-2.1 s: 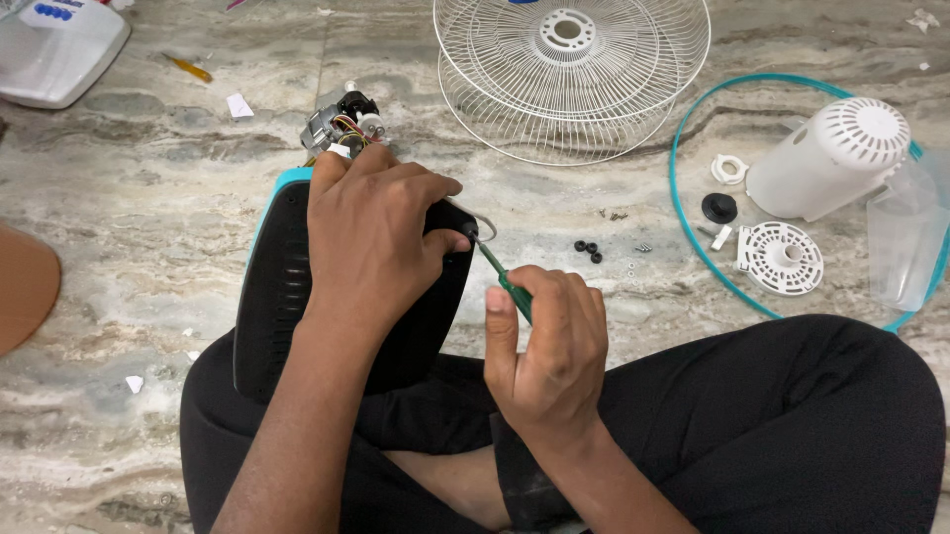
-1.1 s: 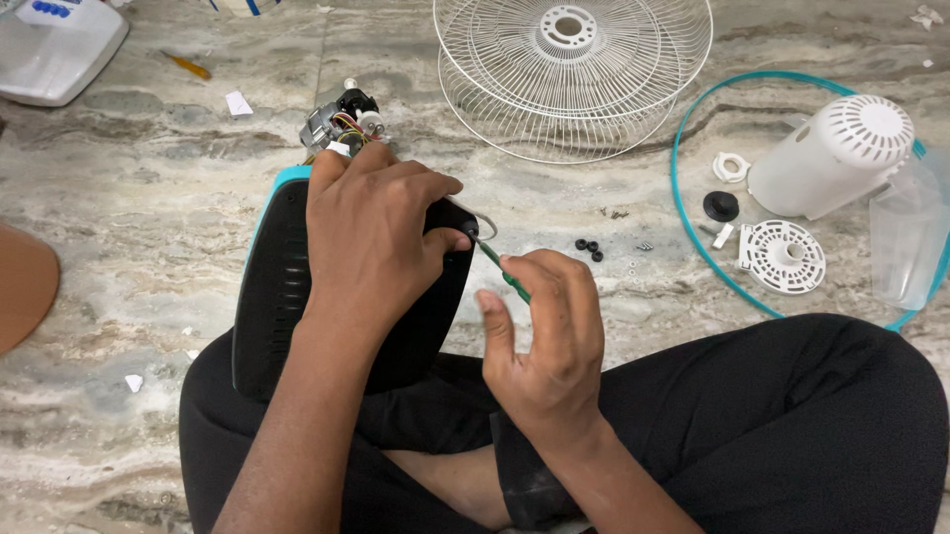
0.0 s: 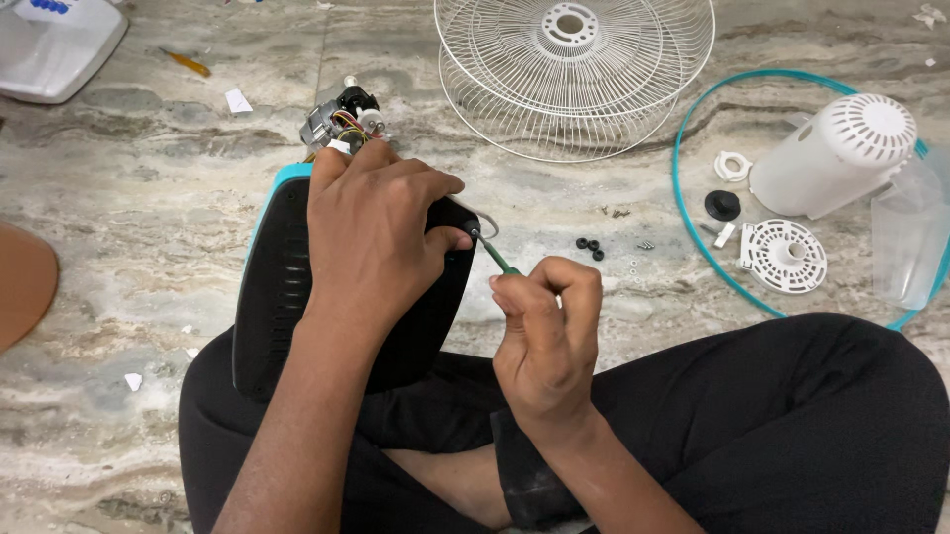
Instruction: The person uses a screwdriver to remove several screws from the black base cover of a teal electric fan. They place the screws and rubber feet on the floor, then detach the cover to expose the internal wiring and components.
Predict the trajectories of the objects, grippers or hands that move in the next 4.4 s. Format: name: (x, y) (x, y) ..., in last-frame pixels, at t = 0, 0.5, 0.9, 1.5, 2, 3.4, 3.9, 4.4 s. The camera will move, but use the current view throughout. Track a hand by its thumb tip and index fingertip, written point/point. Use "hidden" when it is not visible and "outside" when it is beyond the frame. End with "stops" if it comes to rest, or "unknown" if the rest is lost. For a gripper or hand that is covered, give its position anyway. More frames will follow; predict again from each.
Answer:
green-handled screwdriver: (508, 270) (523, 275) (534, 268) (507, 264) (528, 264) (542, 272) (551, 283) (618, 297)
teal fan body with black base cover: (334, 266) (333, 266) (338, 264) (337, 265) (337, 265) (336, 270) (341, 267) (394, 258)
small black rubber foot: (472, 228) (472, 228) (472, 228) (476, 231) (482, 233) (495, 246) (501, 252) (577, 249)
left hand: (466, 236)/(451, 193) (465, 238)/(452, 192) (452, 217)/(463, 165) (448, 209)/(461, 174) (452, 215)/(463, 184) (455, 218)/(463, 195) (472, 225)/(488, 193) (536, 255)/(524, 254)
right hand: (494, 280)/(494, 274) (525, 290)/(532, 287) (478, 258)/(502, 230) (470, 241)/(478, 223) (478, 242)/(488, 229) (485, 253)/(490, 260) (504, 254)/(493, 255) (587, 245)/(592, 242)

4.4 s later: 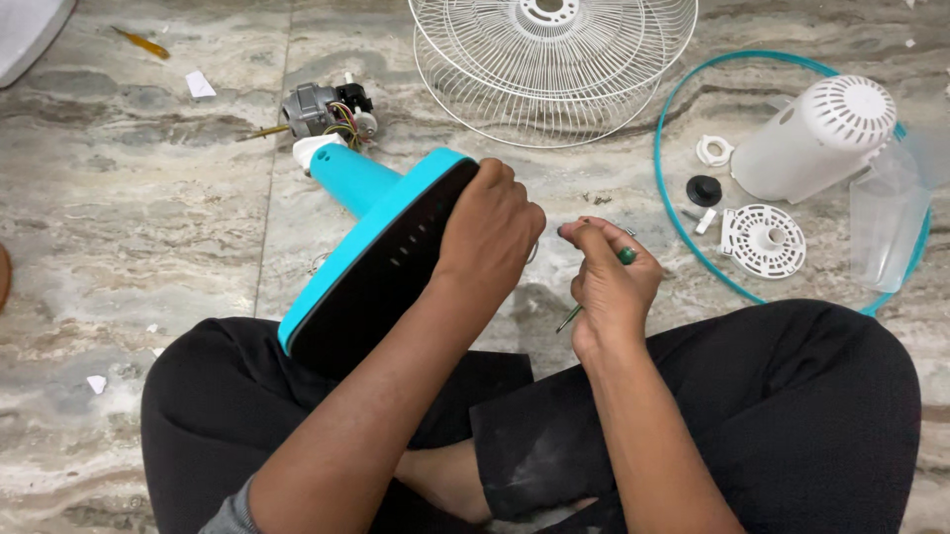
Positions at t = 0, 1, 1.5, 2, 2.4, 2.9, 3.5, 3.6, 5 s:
green-handled screwdriver: (603, 279) (628, 248) (598, 263) (584, 255) (588, 252) (585, 252) (739, 156) (735, 141) (683, 201)
teal fan body with black base cover: (374, 240) (416, 239) (429, 232) stops
small black rubber foot: (563, 230) (565, 226) (551, 251) (543, 249) (543, 246) (545, 249) (552, 252) (566, 251) (570, 255)
small silver screw: hidden hidden hidden (545, 252) (544, 247) (547, 246) hidden hidden (652, 223)
left hand: (520, 237)/(509, 235) (515, 268)/(538, 231) (537, 249)/(551, 249) (534, 249)/(550, 259) (531, 248)/(546, 258) (537, 246)/(553, 257) (547, 250)/(559, 258) (558, 250)/(567, 259) (565, 255)/(571, 260)
right hand: (572, 227)/(578, 223) (566, 231)/(571, 213) (553, 262)/(559, 240) (543, 254)/(549, 241) (544, 255)/(550, 237) (546, 243)/(549, 236) (678, 171)/(684, 167) (685, 180)/(694, 175) (662, 226)/(657, 220)

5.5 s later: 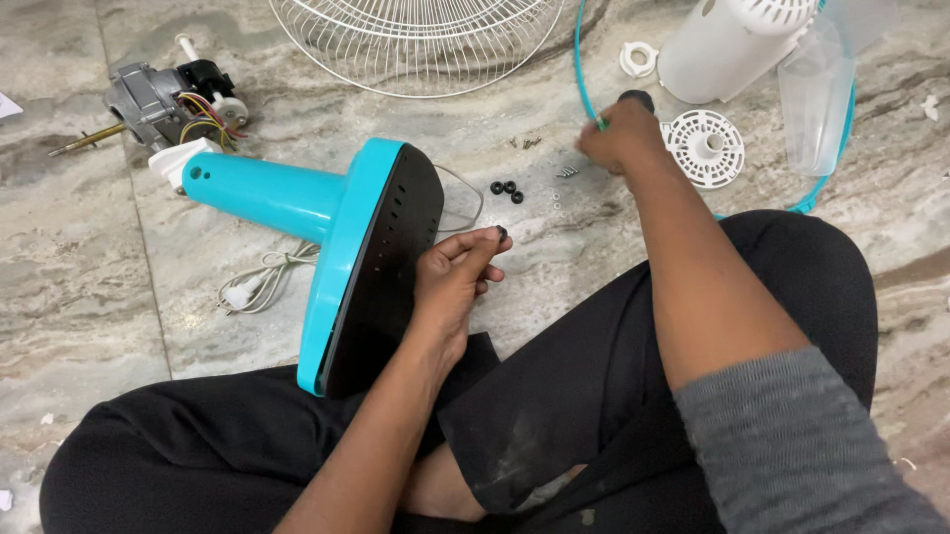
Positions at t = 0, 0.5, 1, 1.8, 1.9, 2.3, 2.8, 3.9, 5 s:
green-handled screwdriver: (601, 125) (543, 192) (533, 194) (523, 203) (524, 202) (532, 194) (549, 187) (541, 215) (540, 212)
small black rubber foot: (502, 233) (489, 231) (487, 234) (492, 238) (493, 240) (494, 238) (480, 235) stops
left hand: (495, 236)/(503, 240) (480, 232)/(492, 238) (479, 234)/(495, 241) (487, 238)/(496, 241) (487, 238)/(496, 241) (490, 237)/(500, 242) (494, 246)/(488, 220) (497, 245)/(491, 224) (492, 245)/(488, 229)
right hand: (586, 133)/(602, 138) (551, 151)/(546, 175) (531, 159)/(537, 185) (506, 179)/(521, 198) (510, 171)/(525, 199) (520, 153)/(533, 188) (508, 180)/(533, 184) (522, 227)/(522, 216) (522, 223)/(521, 217)

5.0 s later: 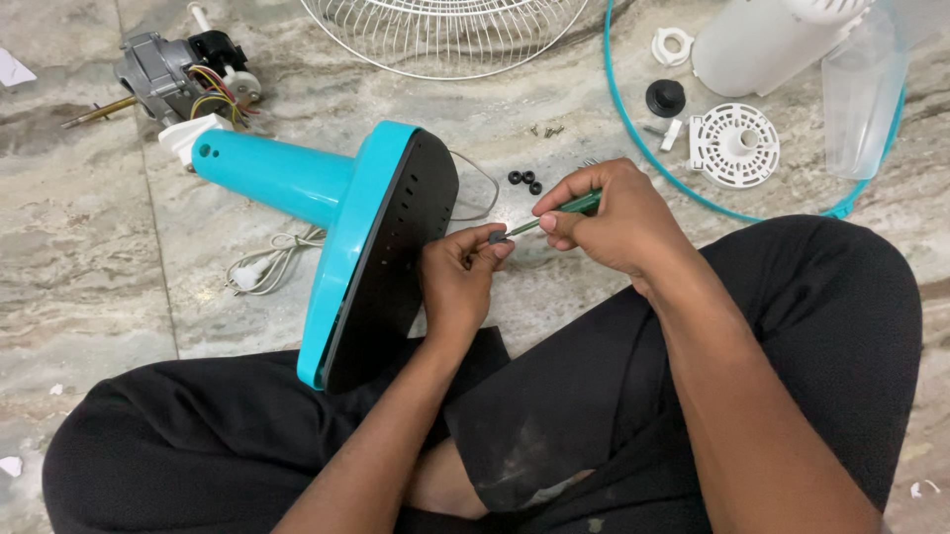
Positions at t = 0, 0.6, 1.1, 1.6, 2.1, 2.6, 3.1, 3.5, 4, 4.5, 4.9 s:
green-handled screwdriver: (558, 212) (544, 220) (541, 225) (539, 227) (525, 238) (521, 234) (538, 182) (534, 186) (528, 188) (556, 154) (586, 152)
left hand: (507, 243)/(504, 227) (510, 261)/(509, 241) (501, 263)/(495, 244) (499, 260)/(493, 240) (491, 258)/(490, 251) (495, 261)/(489, 242) (480, 228)/(510, 239) (485, 228)/(512, 240) (488, 229)/(512, 238) (486, 227)/(511, 236) (491, 228)/(506, 226)
right hand: (539, 223)/(538, 217) (521, 237)/(521, 228) (524, 245)/(526, 234) (532, 242)/(533, 229) (529, 238)/(530, 232) (521, 234)/(520, 229) (517, 168)/(533, 178) (511, 173)/(528, 190) (495, 192)/(517, 198) (521, 151)/(543, 181) (553, 155)/(550, 157)

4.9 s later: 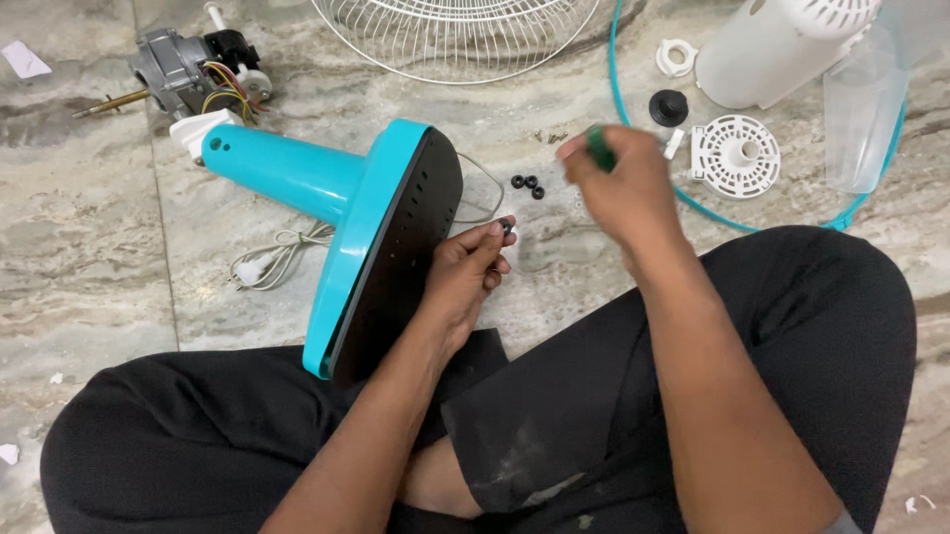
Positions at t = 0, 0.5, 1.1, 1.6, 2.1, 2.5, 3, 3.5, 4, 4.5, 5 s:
green-handled screwdriver: (600, 151) (568, 154) (542, 188) (545, 193) (553, 191) (548, 192) (546, 195) (539, 201) (526, 204) (516, 210) (545, 177)
small black rubber foot: (505, 227) (500, 224) (509, 239) (503, 238) (505, 237) (503, 239) (502, 240) (502, 244) (499, 249) (496, 249) (501, 239)
left hand: (501, 226)/(517, 224) (495, 227)/(508, 229) (512, 251)/(505, 218) (505, 248)/(508, 226) (506, 249)/(506, 228) (504, 248)/(507, 228) (499, 248)/(504, 229) (501, 250)/(504, 232) (495, 254)/(500, 237) (492, 252)/(494, 236) (499, 239)/(511, 245)
right hand: (567, 153)/(563, 155) (549, 127)/(539, 143) (534, 166)/(541, 175) (541, 172)/(545, 177) (549, 168)/(554, 177) (544, 172)/(548, 179) (542, 172)/(543, 184) (535, 180)/(539, 188) (518, 192)/(523, 198) (503, 203)/(511, 203) (545, 143)/(550, 157)

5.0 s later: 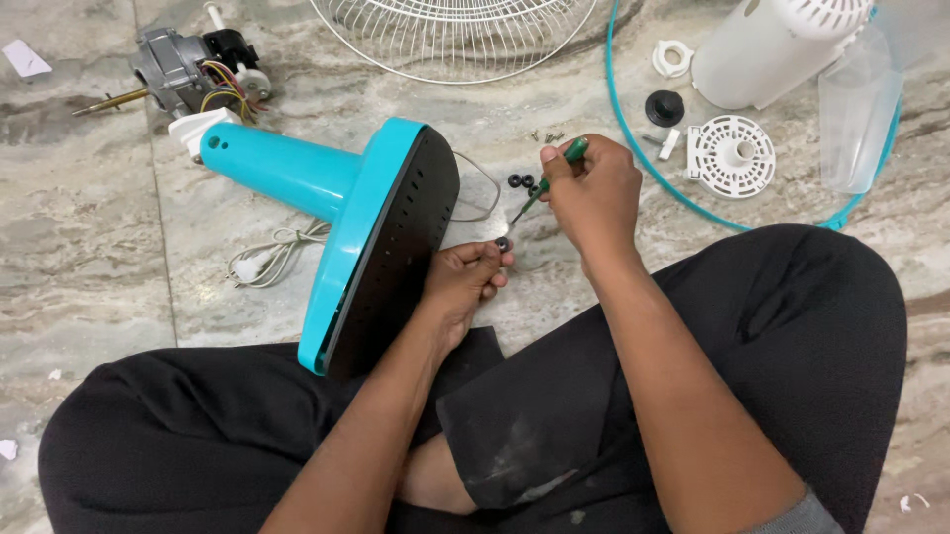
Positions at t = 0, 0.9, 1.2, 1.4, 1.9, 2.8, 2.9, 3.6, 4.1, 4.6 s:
green-handled screwdriver: (545, 182) (531, 191) (535, 197) (539, 204) (546, 221) (545, 215) (544, 215) (546, 223) (540, 208) (524, 209)
small black rubber foot: (502, 243) (500, 234) (496, 229) (492, 228) stops
left hand: (499, 244)/(511, 250) (495, 234)/(506, 241) (492, 231)/(503, 236) (486, 230)/(498, 234) (481, 227)/(492, 234) (477, 224)/(495, 214) (471, 217)/(497, 216) (472, 221)/(492, 220) (475, 223)/(489, 217) (478, 228)/(489, 214)
right hand: (545, 150)/(550, 163) (521, 165)/(531, 180) (532, 172)/(536, 186) (544, 178)/(542, 188) (558, 211)/(555, 207) (557, 191)/(556, 198) (553, 191)/(552, 198) (559, 210)/(559, 204) (548, 185)/(544, 193) (521, 195)/(525, 199)

